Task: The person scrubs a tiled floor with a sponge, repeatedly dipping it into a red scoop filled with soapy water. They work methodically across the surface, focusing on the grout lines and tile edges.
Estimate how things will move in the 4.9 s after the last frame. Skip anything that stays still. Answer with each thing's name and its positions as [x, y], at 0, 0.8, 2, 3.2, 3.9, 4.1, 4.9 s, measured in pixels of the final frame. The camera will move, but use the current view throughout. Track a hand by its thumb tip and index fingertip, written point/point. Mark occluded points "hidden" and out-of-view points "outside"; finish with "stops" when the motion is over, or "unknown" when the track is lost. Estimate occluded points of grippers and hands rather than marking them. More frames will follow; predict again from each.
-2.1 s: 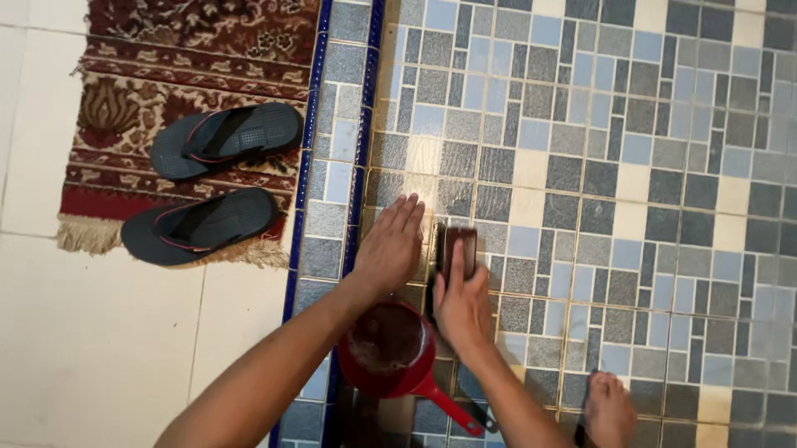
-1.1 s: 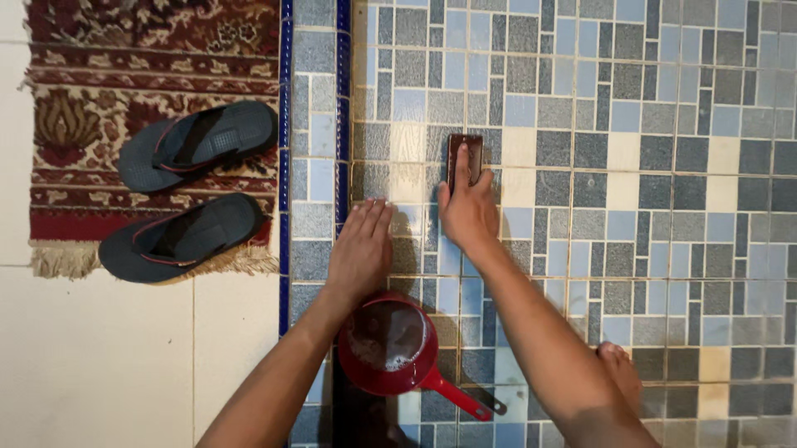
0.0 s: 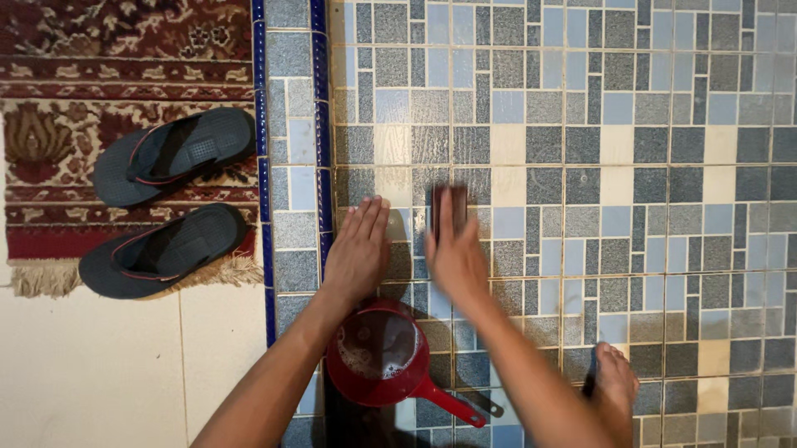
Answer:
dark brown scrub brush: [448, 221] [440, 161] [438, 166] [433, 175] [452, 174] [456, 260] [415, 229]
left hand: [387, 238]/[383, 201] [385, 240]/[383, 208] [380, 240]/[383, 208] [377, 239]/[380, 207] [378, 241]/[380, 210] [378, 238]/[378, 209] [361, 241]/[352, 206]
right hand: [426, 237]/[450, 196] [417, 184]/[440, 146] [424, 176]/[434, 140] [417, 180]/[425, 142] [440, 178]/[449, 141] [442, 261]/[454, 222] [408, 236]/[415, 203]

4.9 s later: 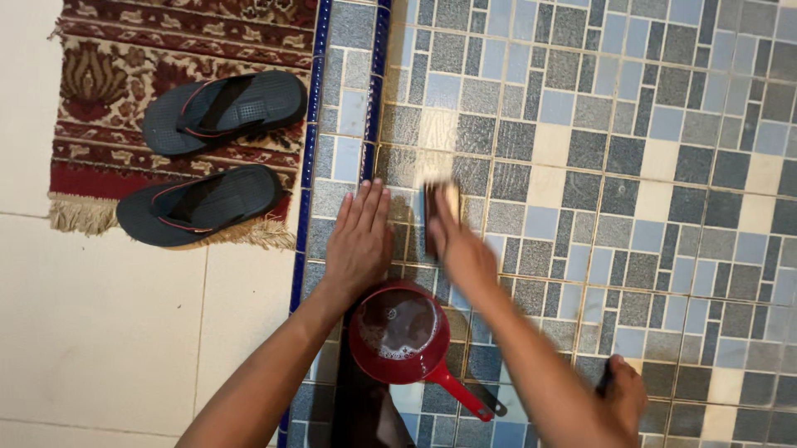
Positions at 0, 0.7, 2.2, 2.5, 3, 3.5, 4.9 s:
dark brown scrub brush: [441, 220] [438, 192] [381, 214] [389, 177] [383, 225] [374, 240] [394, 188]
left hand: [388, 226]/[384, 189] [398, 256]/[388, 215] [347, 210]/[336, 170] [338, 212]/[338, 171] [345, 205]/[338, 168] [350, 208]/[343, 171] [344, 216]/[349, 174]
right hand: [434, 227]/[443, 194] [425, 197]/[441, 160] [364, 228]/[379, 180] [373, 187]/[394, 146] [370, 247]/[385, 195] [364, 257]/[375, 204] [391, 193]/[401, 149]

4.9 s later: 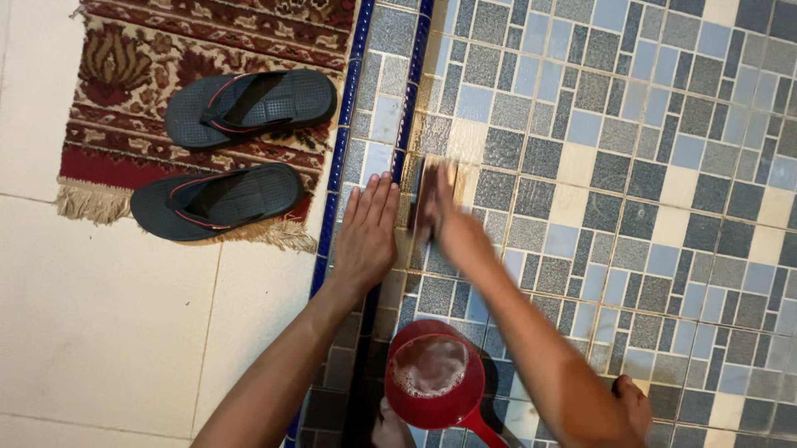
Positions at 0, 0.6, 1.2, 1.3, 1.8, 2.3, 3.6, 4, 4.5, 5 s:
dark brown scrub brush: [436, 199] [430, 214] [423, 229] [434, 178] [420, 222] [421, 252] [441, 225] [435, 229] [444, 180] [456, 171]
left hand: [384, 223]/[392, 182] [380, 224]/[389, 182] [381, 216]/[384, 177] [376, 219]/[382, 177] [384, 216]/[382, 176] [376, 214]/[384, 174] [383, 223]/[399, 184] [384, 226]/[402, 188] [382, 229]/[405, 193] [388, 228]/[397, 189]
right hand: [434, 203]/[445, 161] [428, 217]/[441, 172] [419, 235]/[435, 189] [430, 191]/[452, 152] [415, 228]/[428, 184] [417, 265]/[436, 220] [439, 228]/[461, 187] [429, 240]/[444, 198] [443, 186]/[458, 150] [453, 178]/[467, 142]

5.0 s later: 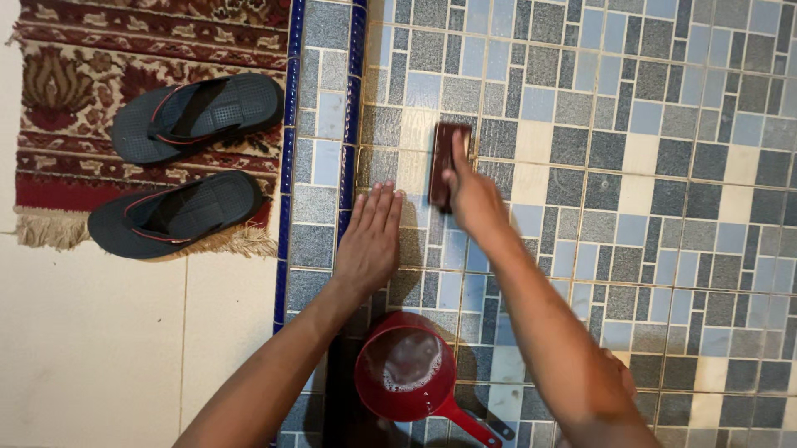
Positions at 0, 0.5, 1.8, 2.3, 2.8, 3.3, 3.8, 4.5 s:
dark brown scrub brush: [450, 165] [451, 214] [463, 190] [463, 257] [454, 279] [451, 209] [467, 189] [457, 198]
left hand: [388, 230]/[393, 190] [387, 231]/[397, 191] [387, 236]/[403, 194] [387, 228]/[401, 187] [392, 232]/[402, 187] [391, 226]/[403, 183] [393, 236]/[410, 199] [389, 242]/[405, 203]
right hand: [448, 173]/[459, 135] [452, 219]/[462, 177] [460, 196]/[470, 150] [460, 267]/[472, 221] [451, 297]/[462, 257] [448, 229]/[459, 184] [467, 194]/[476, 156] [455, 205]/[463, 167]

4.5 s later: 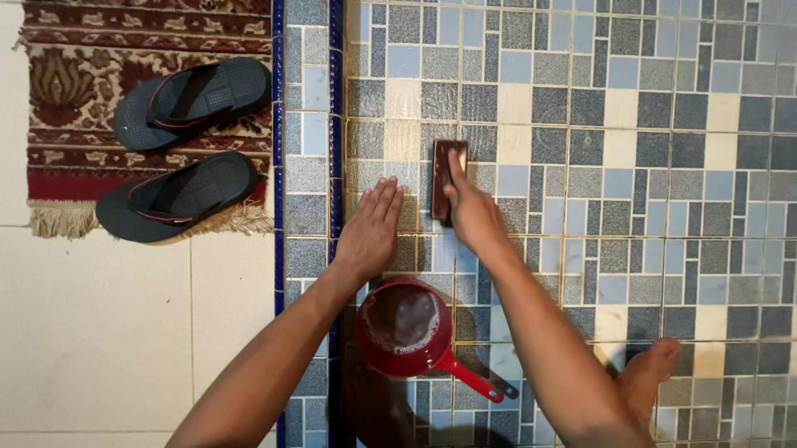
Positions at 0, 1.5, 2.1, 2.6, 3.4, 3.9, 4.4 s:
dark brown scrub brush: [448, 180] [429, 245] [408, 229] [404, 187] [399, 232] [405, 226] [424, 167]
left hand: [383, 225]/[398, 186] [377, 214]/[382, 174] [353, 199]/[358, 155] [358, 198]/[359, 159] [354, 205]/[359, 162] [368, 202]/[374, 164] [370, 210]/[383, 170]
right hand: [446, 187]/[455, 150] [425, 249]/[429, 208] [406, 239]/[414, 195] [400, 198]/[407, 153] [398, 240]/[405, 195] [404, 237]/[414, 191] [426, 170]/[426, 131]

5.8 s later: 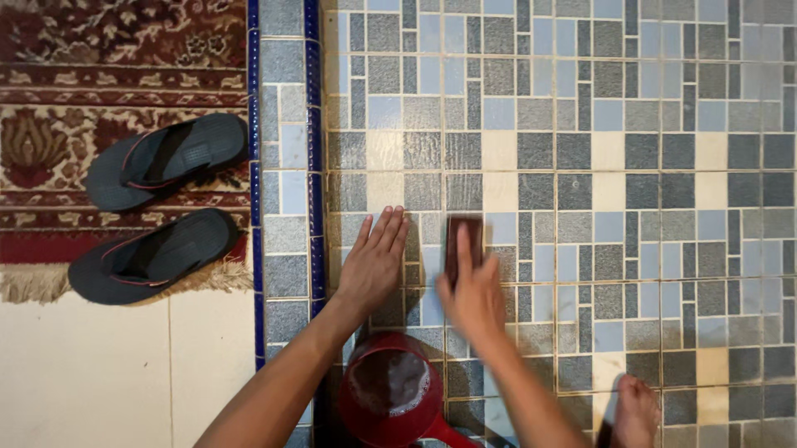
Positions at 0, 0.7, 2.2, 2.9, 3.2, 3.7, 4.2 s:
dark brown scrub brush: [463, 255] [459, 269] [455, 216] [452, 182] [463, 283] [455, 227] [450, 172]
right hand: [439, 277]/[466, 223] [436, 293]/[460, 240] [429, 237]/[454, 182] [429, 213]/[453, 159] [439, 310]/[461, 254] [433, 254]/[454, 196] [429, 204]/[451, 150]

